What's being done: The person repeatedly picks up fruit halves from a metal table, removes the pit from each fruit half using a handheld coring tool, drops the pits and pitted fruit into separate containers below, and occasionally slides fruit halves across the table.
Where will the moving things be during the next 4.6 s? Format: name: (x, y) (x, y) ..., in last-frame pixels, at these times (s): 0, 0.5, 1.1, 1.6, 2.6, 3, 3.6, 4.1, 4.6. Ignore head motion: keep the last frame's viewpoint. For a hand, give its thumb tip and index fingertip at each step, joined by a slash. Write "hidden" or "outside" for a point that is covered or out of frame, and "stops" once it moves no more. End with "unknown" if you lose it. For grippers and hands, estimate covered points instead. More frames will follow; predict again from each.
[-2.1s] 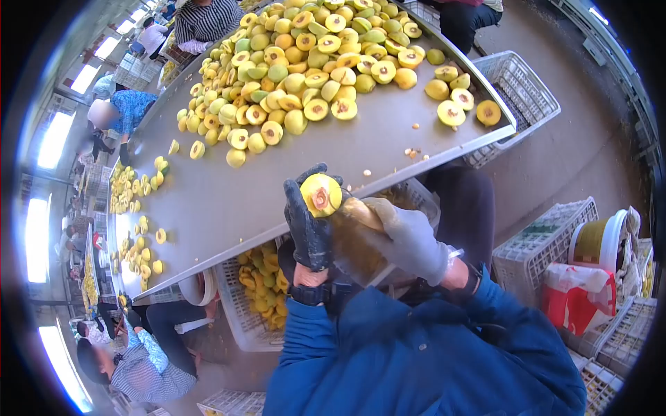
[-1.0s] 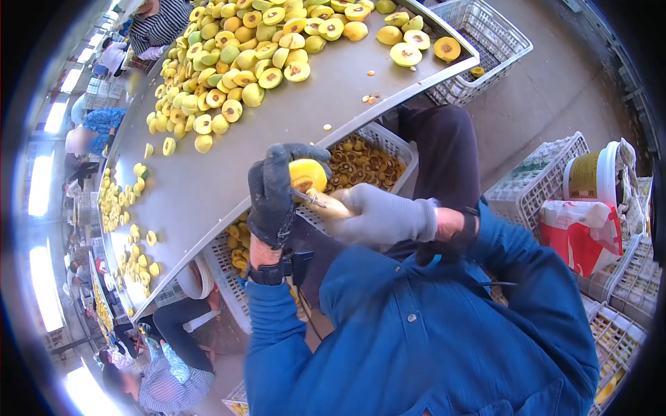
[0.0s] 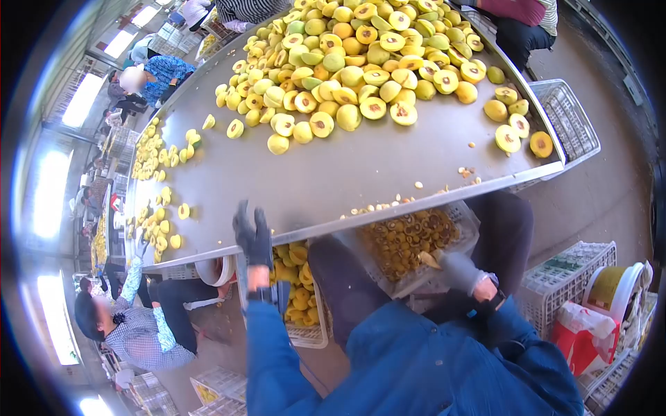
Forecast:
wooden-handled coring tool: (428, 260) (420, 257) (396, 267) (407, 265) (423, 264) (414, 262) (417, 283) (407, 286) (389, 259)
yellow peach half: (278, 144) (290, 160) (371, 249) (390, 253) (406, 255) (410, 262) (424, 269) (401, 264) (340, 262)
peach pit with flesh: hidden hidden (374, 253) (391, 255) (408, 253) (414, 260) (419, 277) (394, 270) (378, 262)
left hand: (261, 210)/(247, 201) (294, 160)/(284, 150) (345, 261)/(361, 245) (362, 236)/(388, 229) (385, 253)/(395, 218) (389, 260)/(392, 218) (403, 254)/(418, 224) (367, 250)/(396, 224) (353, 276)/(338, 258)
right hand: (429, 268)/(438, 262) (421, 267)/(427, 258) (399, 285)/(413, 274) (413, 286)/(424, 273) (417, 284)/(432, 272) (414, 283)/(428, 272) (419, 305)/(418, 293) (408, 315)/(403, 318) (397, 275)/(399, 264)

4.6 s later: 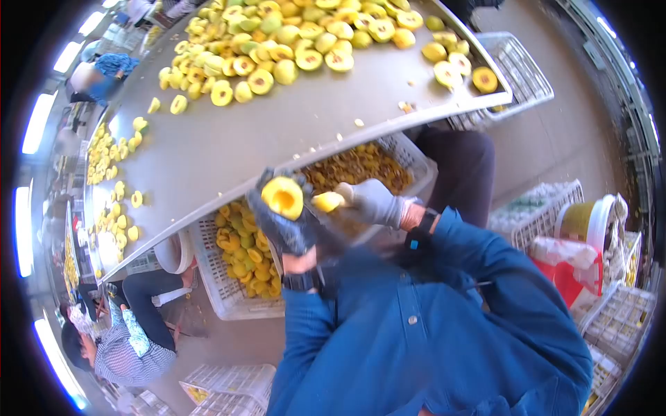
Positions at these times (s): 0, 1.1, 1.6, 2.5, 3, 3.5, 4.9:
wooden-handled coring tool: (337, 198) (369, 162) (342, 188) (341, 191) (360, 204) (362, 220) (383, 186)
yellow peach half: (260, 81) (286, 108) (309, 168) (334, 171) (362, 181) (363, 185) (280, 245)
left hand: (297, 210)/(280, 195) (288, 106)/(281, 108) (299, 165)/(296, 142) (306, 172)/(299, 143) (331, 165)/(332, 135) (327, 167)/(343, 136) (263, 242)/(263, 231)
right hand: (348, 213)/(348, 202) (371, 178)/(373, 166) (344, 210)/(357, 193) (348, 213)/(352, 205) (363, 232)/(362, 231) (365, 250)/(366, 257) (380, 195)/(387, 190)

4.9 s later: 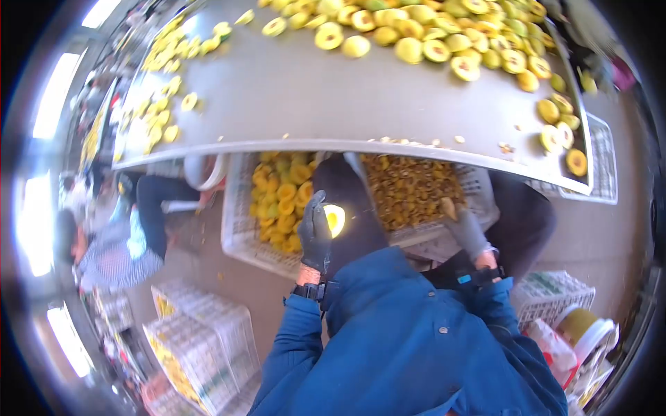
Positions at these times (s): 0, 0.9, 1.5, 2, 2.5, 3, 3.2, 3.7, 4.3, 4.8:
wooden-handled coring tool: (448, 208) (443, 229) (442, 234) (445, 231) (439, 231) (440, 234) (445, 233) (441, 223) (468, 212) (458, 217)
yellow peach half: (409, 50) (409, 50) (409, 50) (409, 50) (409, 50) (409, 50) (409, 50) (409, 51) (435, 169) (443, 198)
peach pit with flesh: hidden hidden hidden hidden hidden hidden hidden hidden (438, 169) (450, 199)
left hand: (316, 209)/(319, 197) (287, 226)/(288, 226) (313, 232)/(318, 227) (315, 244)/(318, 236) (279, 220)/(268, 202) (351, 160)/(340, 124) (395, 94)/(387, 64) (419, 55)/(410, 41) (437, 163)/(440, 136) (422, 196)/(443, 163)
right hand: (443, 216)/(450, 213) (437, 241)/(447, 239) (436, 245)/(445, 240) (439, 240)/(448, 236) (434, 241)/(444, 231) (438, 244)/(447, 240) (442, 238)/(448, 237) (440, 231)/(445, 229) (461, 234)/(471, 223) (449, 239)/(468, 231)

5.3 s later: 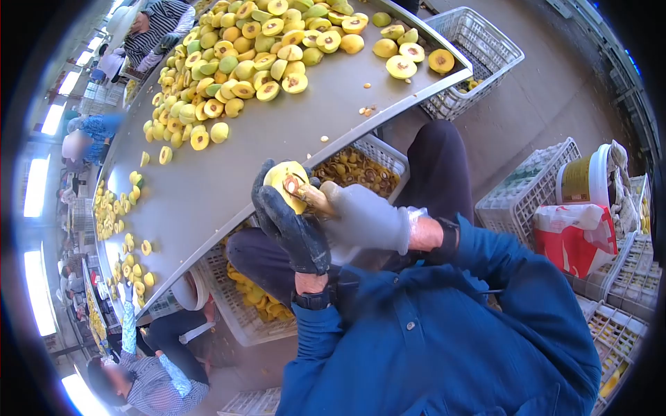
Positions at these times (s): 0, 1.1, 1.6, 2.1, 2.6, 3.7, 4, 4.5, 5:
wooden-handled coring tool: (313, 197) (312, 208) (346, 193) (359, 207) (358, 194) (309, 195) (313, 198) (322, 210) (353, 192)
yellow peach half: (286, 186) (289, 177) (243, 213) hidden hidden hidden hidden hidden hidden
yellow peach half: (219, 132) (219, 132) (219, 132) (219, 132) (229, 130) (287, 176) (290, 176) (302, 186) (271, 188)
peach pit with flesh: (292, 185) (289, 189) (330, 183) hidden hidden hidden hidden hidden hidden
peach pit with flesh: hidden hidden hidden hidden hidden (290, 181) (288, 187) (299, 196) (322, 200)
left hand: (264, 192)/(271, 168) (237, 184)/(275, 145) (211, 228)/(230, 197) (187, 208)/(173, 202) (232, 125)/(226, 124) (249, 169)/(278, 149) (264, 162)/(286, 138) (259, 171)/(304, 153) (233, 184)/(263, 159)
right hand: (320, 219)/(329, 204) (318, 232)/(322, 232) (349, 203)/(355, 192) (358, 214)/(359, 200) (358, 204)/(362, 192) (316, 216)/(320, 206) (321, 228)/(319, 237) (323, 231)/(325, 232) (361, 198)/(369, 191)

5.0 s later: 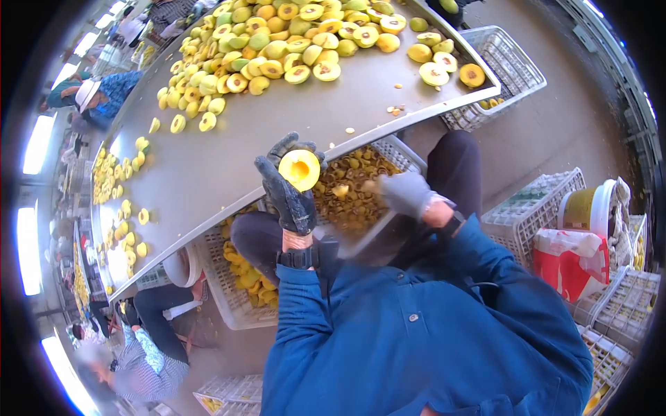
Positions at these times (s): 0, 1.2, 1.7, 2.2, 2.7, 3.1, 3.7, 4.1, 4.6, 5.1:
wooden-handled coring tool: (373, 187) (344, 166) (342, 166) (344, 188) (350, 204) (342, 212) (379, 194) (369, 198) hidden hidden
yellow peach half: (207, 122) (245, 128) (296, 169) (330, 174) (352, 181) (332, 180) (208, 248) hidden hidden hidden
peach pit with flesh: hidden hidden (296, 170) (325, 176) (339, 188) (322, 193) hidden hidden hidden hidden
left hand: (260, 160)/(294, 139) (251, 133)/(243, 124) (278, 164)/(280, 139) (288, 170)/(298, 135) (316, 166)/(337, 143) (277, 169)/(320, 142) (192, 249)/(200, 232) (217, 142)/(202, 129) (264, 63)/(252, 60) (211, 78)/(204, 72)
right hand: (380, 194)/(388, 189) (341, 179)/(343, 169) (333, 186)/(344, 169) (345, 213)/(344, 191) (354, 225)/(359, 223) (349, 230)/(355, 224) (375, 202)/(382, 197) (365, 205)/(374, 201) (370, 214)/(369, 204) (360, 198)/(352, 186)

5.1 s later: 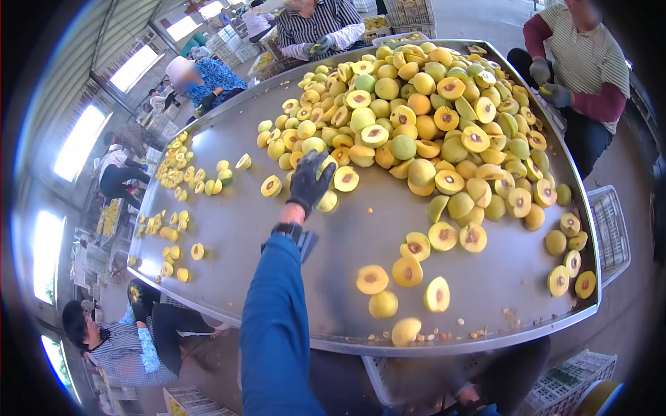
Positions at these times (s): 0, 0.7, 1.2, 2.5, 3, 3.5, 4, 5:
wooden-handled coring tool: hidden hidden hidden (431, 372) outside outside outside outside
yellow peach half: hidden hidden hidden (376, 273) outside outside outside outside
yellow peach half: (371, 279) (383, 291) stops
yellow peach half: (383, 305) (397, 315) stops
yellow peach half: (406, 331) (424, 324) stops
left hand: (333, 169)/(326, 153) (330, 219)/(328, 200) (314, 155)/(300, 137) (383, 284)/(375, 263) outside/(433, 402) outside/(445, 413) outside outside/(395, 398)
right hand: (430, 365)/(429, 350) (421, 358)/(425, 344) (419, 352)/(426, 340) (427, 382)/(434, 366) outside/(455, 415) outside outside outside

